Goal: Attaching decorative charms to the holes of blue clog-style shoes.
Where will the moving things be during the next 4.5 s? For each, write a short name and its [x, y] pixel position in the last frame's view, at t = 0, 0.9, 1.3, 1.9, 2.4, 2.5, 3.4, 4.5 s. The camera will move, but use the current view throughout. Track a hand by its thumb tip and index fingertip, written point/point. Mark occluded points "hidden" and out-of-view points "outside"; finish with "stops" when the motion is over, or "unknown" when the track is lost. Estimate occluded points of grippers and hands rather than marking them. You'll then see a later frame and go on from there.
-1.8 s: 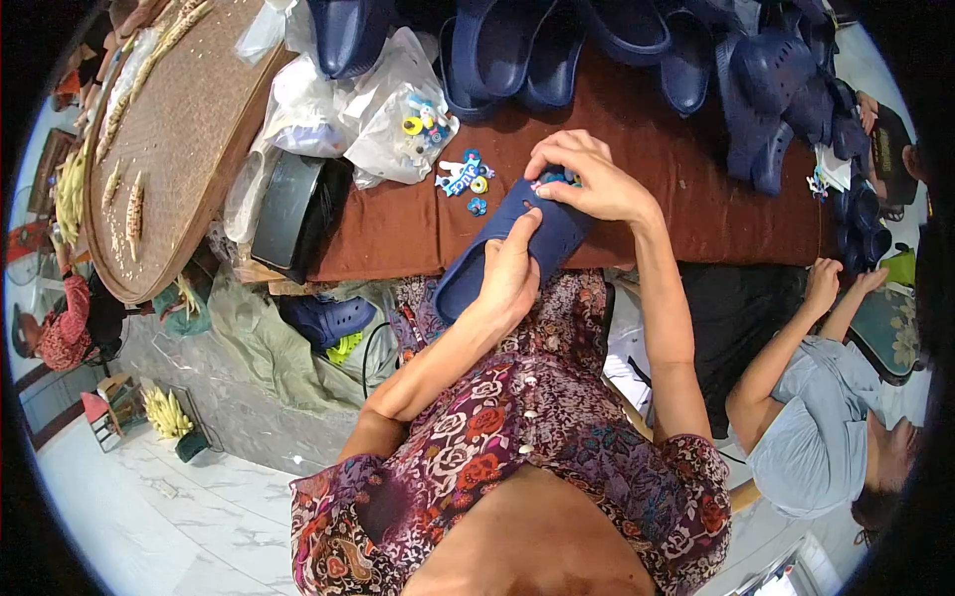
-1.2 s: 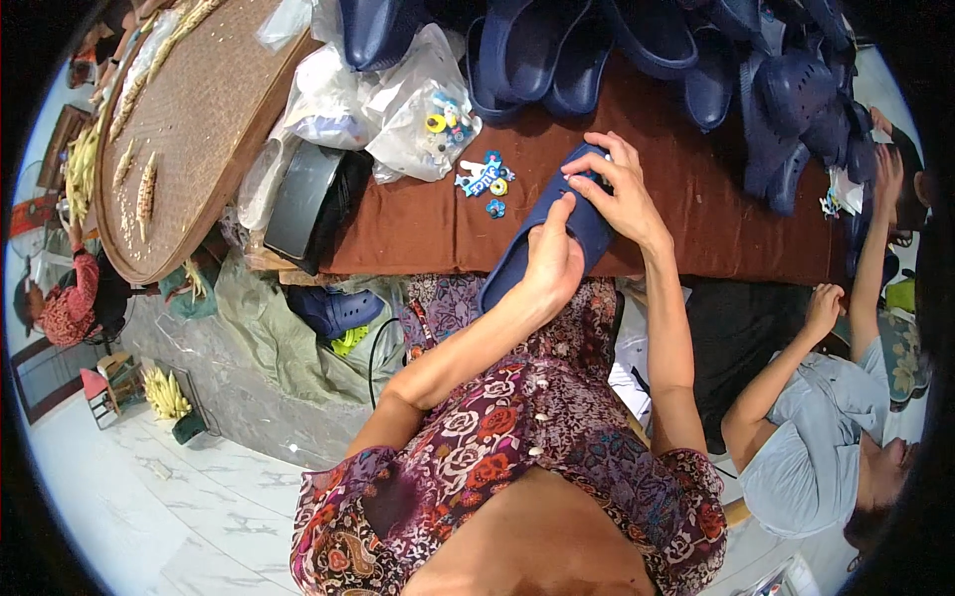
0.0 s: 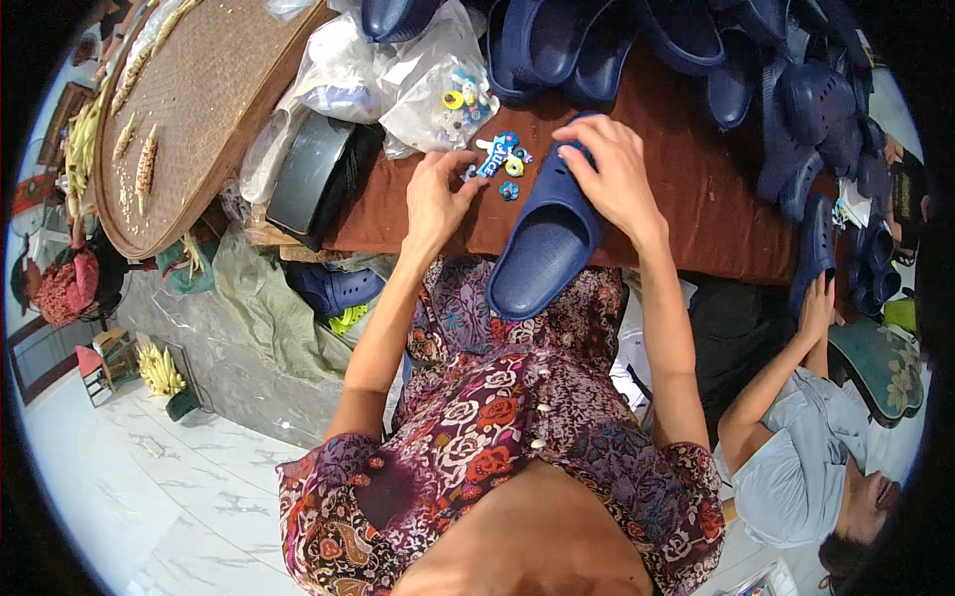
navy blue clog: [552, 219] [575, 215] [572, 218] [570, 214] [550, 209] [548, 214] [550, 220] [544, 225]
blue flower charm: [470, 171] [555, 156] [556, 164] [558, 184] [559, 201] [564, 207] [558, 218] [551, 215]
small pink and blue charm: [565, 156] [571, 154] [566, 156] [564, 156] [567, 183] [571, 188] [567, 195] [565, 197]
left hand: [479, 179]/[470, 158] [551, 162]/[548, 146] [546, 186]/[544, 168] [533, 170]/[554, 173] [549, 198]/[557, 189] [554, 207]/[559, 198] [550, 221]/[552, 208] [540, 214]/[545, 212]
right hand: [568, 150]/[566, 139] [605, 168]/[601, 152] [574, 175]/[571, 161] [574, 179]/[572, 166] [570, 213]/[576, 196] [572, 221]/[580, 200] [572, 228]/[569, 208] [562, 229]/[568, 209]

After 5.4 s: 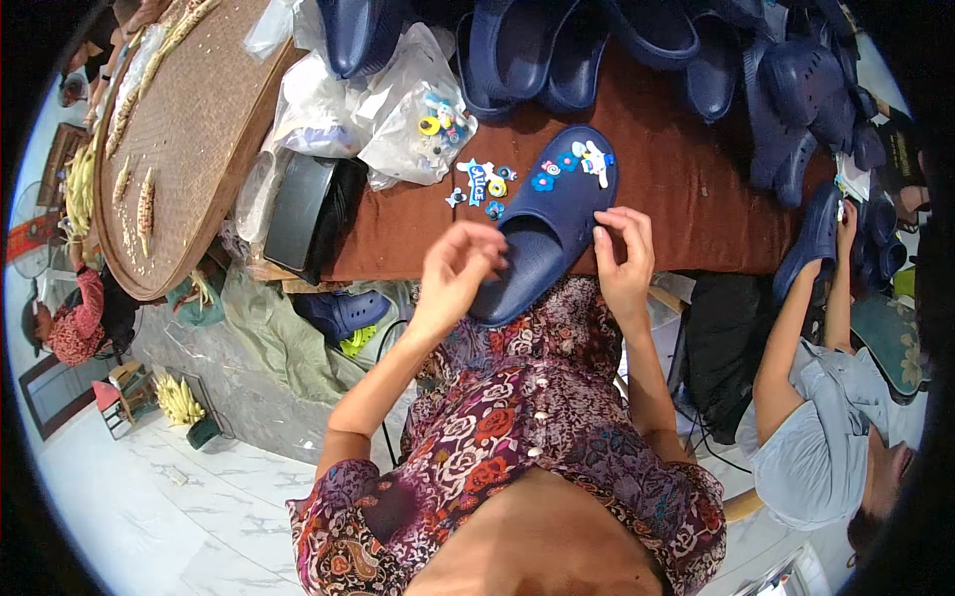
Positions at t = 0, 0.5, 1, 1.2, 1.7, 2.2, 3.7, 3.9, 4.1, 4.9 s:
navy blue clog: [546, 223] [546, 223] [546, 223] [546, 223] [551, 219] [548, 219] [555, 215] [558, 213] [550, 199] [547, 68]
blue Alice lettering charm: [476, 185] [471, 177] [554, 240] [579, 244] [588, 225] [589, 225] [587, 226] [585, 223] [572, 219] [603, 94]
blue flower charm: [543, 182] [543, 182] [543, 182] [543, 182] [539, 178] [540, 182] [534, 186] [529, 183] [508, 162] [490, 83]
small pink and blue charm: [551, 167] [551, 167] [551, 167] [551, 167] [546, 164] [546, 168] [543, 170] [537, 166] [520, 146] [486, 49]
left hand: [492, 250]/[496, 239] [471, 188]/[459, 162] [546, 251]/[552, 225] [565, 260]/[559, 238] [570, 238]/[571, 217] [570, 242]/[577, 223] [536, 205]/[547, 194] [528, 201]/[545, 189] [508, 175]/[539, 165] [535, 143]/[541, 110]
right hand: [601, 230]/[602, 217] [604, 232]/[602, 222] [566, 243]/[573, 224] [589, 245]/[589, 239] [593, 223]/[589, 223] [590, 225]/[592, 228] [591, 171]/[600, 157] [606, 181]/[620, 160] [591, 248]/[616, 219] [576, 213]/[590, 174]

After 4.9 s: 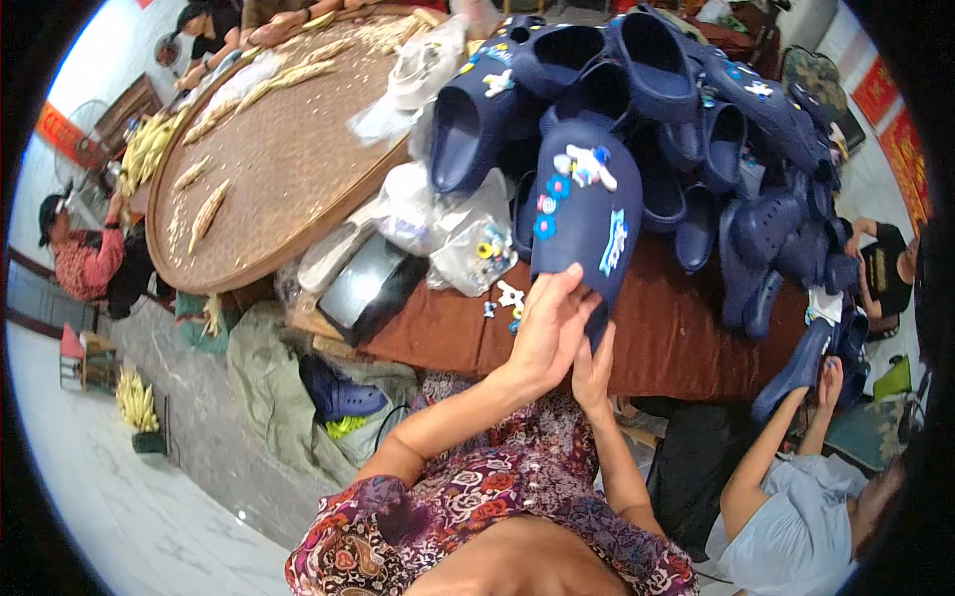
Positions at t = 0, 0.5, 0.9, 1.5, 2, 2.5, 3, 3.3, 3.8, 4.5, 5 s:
navy blue clog: [585, 223] [421, 193] [402, 178] stops
navy blue clog: [766, 231] [766, 231] [766, 231] [766, 231] [766, 231] [769, 225] [777, 231] [686, 343] [586, 335] [590, 323] [583, 333]
blue Alice lettering charm: [613, 243] [430, 147] [400, 125] [422, 131] stops
blue flower charm: [545, 228] [378, 150] hidden hidden hidden hidden hidden hidden hidden hidden hidden
left hand: [568, 269]/[574, 252] [404, 165]/[410, 162] [400, 140]/[405, 143] [444, 177]/[425, 165] [479, 288]/[486, 271] [527, 336]/[535, 311] [518, 330]/[530, 311] [527, 325]/[534, 309] [503, 338]/[512, 326] [518, 304]/[519, 281] [523, 303]/[518, 286]
right hand: [581, 335]/[595, 309] [475, 316]/[488, 268] [532, 338]/[534, 316] [518, 315]/[528, 286] [522, 311]/[530, 291] [735, 245]/[769, 228] [748, 257]/[777, 239] [626, 393]/[660, 375] [522, 377]/[540, 337] [606, 343]/[613, 319] [602, 338]/[596, 335]

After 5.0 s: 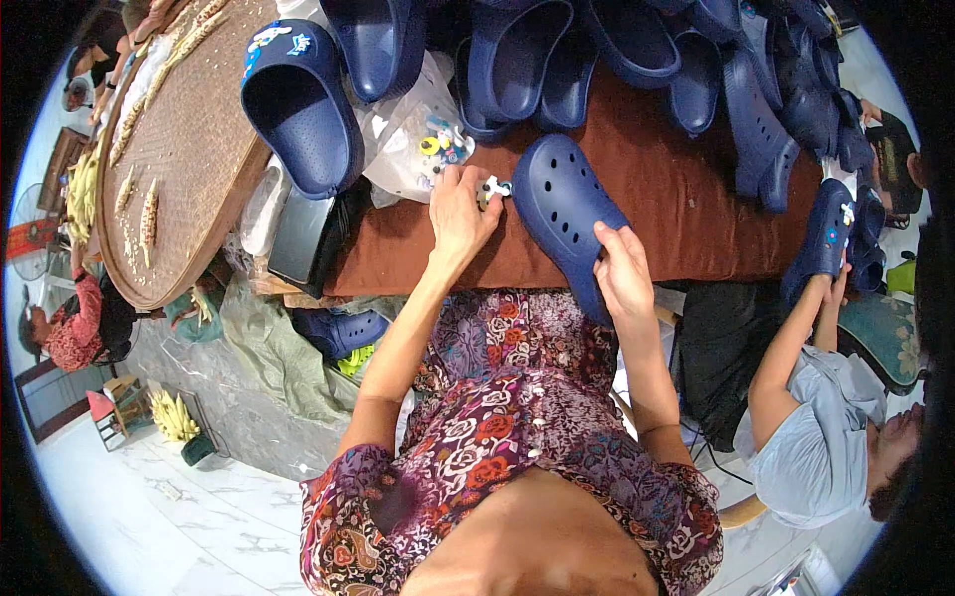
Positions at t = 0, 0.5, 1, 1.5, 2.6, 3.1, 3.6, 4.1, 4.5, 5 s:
navy blue clog: [573, 221] [565, 237] [569, 242] [569, 244] [568, 249] [555, 241] [546, 249] stops
white bunny charm: [494, 188] [515, 185] [569, 159] [558, 158] [561, 165] [570, 172] [578, 196] [581, 192] stops
left hand: [494, 194]/[483, 175] [513, 193]/[500, 181] [557, 167]/[558, 155] [545, 183]/[543, 155] [569, 208]/[555, 163] [578, 262]/[580, 248] [555, 251]/[569, 211] [553, 232]/[563, 211] [554, 234]/[562, 217] [552, 237]/[560, 219]
right hand: [597, 224]/[589, 220] [572, 255]/[570, 245] [611, 211]/[618, 188] [568, 161]/[574, 143] [566, 159]/[562, 145] [577, 170]/[576, 152] [585, 194]/[584, 173] [603, 186]/[596, 167] [580, 208]/[578, 177] [590, 209]/[603, 189]

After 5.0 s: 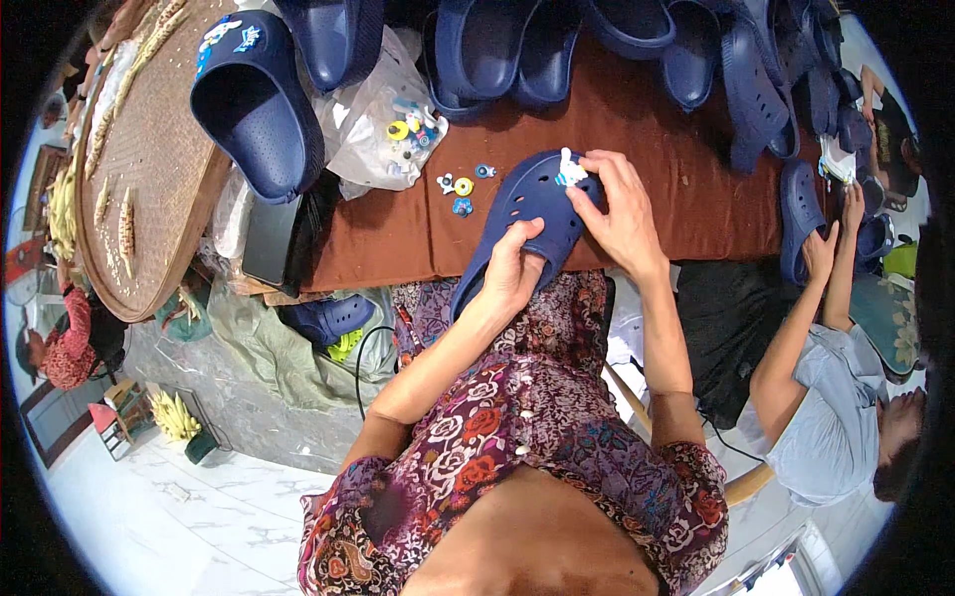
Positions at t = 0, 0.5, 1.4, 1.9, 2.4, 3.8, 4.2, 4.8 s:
white bunny charm: [570, 170] [561, 173] [564, 180] [565, 177] [565, 174] [570, 201] [571, 204] [574, 185]
small round blue charm: [485, 171] [485, 171] [485, 171] [483, 168] [595, 187] [587, 218] [587, 220] [592, 199]
left hand: [535, 220]/[543, 198] [534, 219]/[541, 196] [537, 218]/[546, 206] [555, 230]/[562, 223] [545, 240]/[550, 232] [539, 284]/[544, 247] [532, 287]/[535, 270] [553, 242]/[560, 233]
right hand: [575, 189]/[589, 167] [573, 184]/[575, 154] [570, 159]/[572, 140] [497, 168]/[497, 153] [608, 196]/[609, 183] [585, 223]/[582, 176] [588, 223]/[582, 179] [571, 201]/[569, 169]

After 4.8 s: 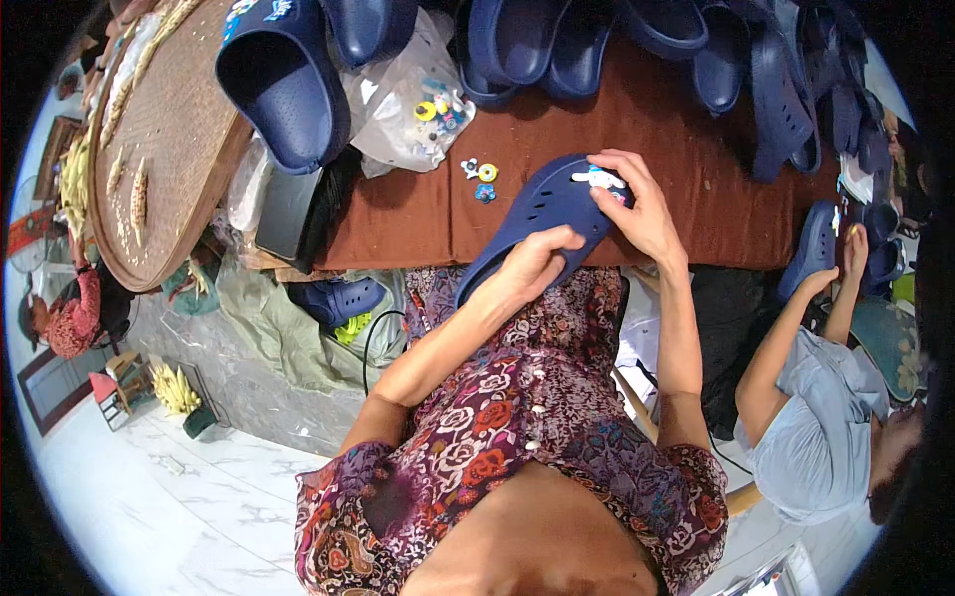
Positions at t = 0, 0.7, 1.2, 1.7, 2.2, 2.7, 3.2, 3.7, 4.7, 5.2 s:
white bunny charm: [598, 179] [608, 180] [596, 178] [606, 195] [616, 211] [625, 228] [628, 233] [628, 227] hidden hidden
small round blue charm: [616, 194] [622, 195] [619, 193] [623, 209] [627, 225] [631, 241] [634, 245] [632, 242] [633, 234] hidden
yellow round charm: [488, 173] [485, 170] [579, 150] [565, 205] [559, 204] [571, 198] [570, 204] [567, 200] [569, 190] [560, 190]
left hand: [574, 235]/[581, 226] [574, 223]/[578, 216] [558, 209]/[572, 192] [570, 231]/[566, 204] [555, 209]/[567, 203] [554, 205]/[564, 202] [554, 208]/[566, 201] [551, 204]/[561, 200] [568, 212]/[569, 198] [562, 217]/[566, 201]
right hand: [595, 194]/[595, 162] [488, 173]/[491, 156] [575, 156]/[581, 148] [571, 206]/[571, 194] [566, 207]/[567, 194] [575, 204]/[573, 189] [571, 209]/[575, 193] [567, 209]/[568, 193] [571, 192]/[573, 177] [485, 168]/[470, 159]

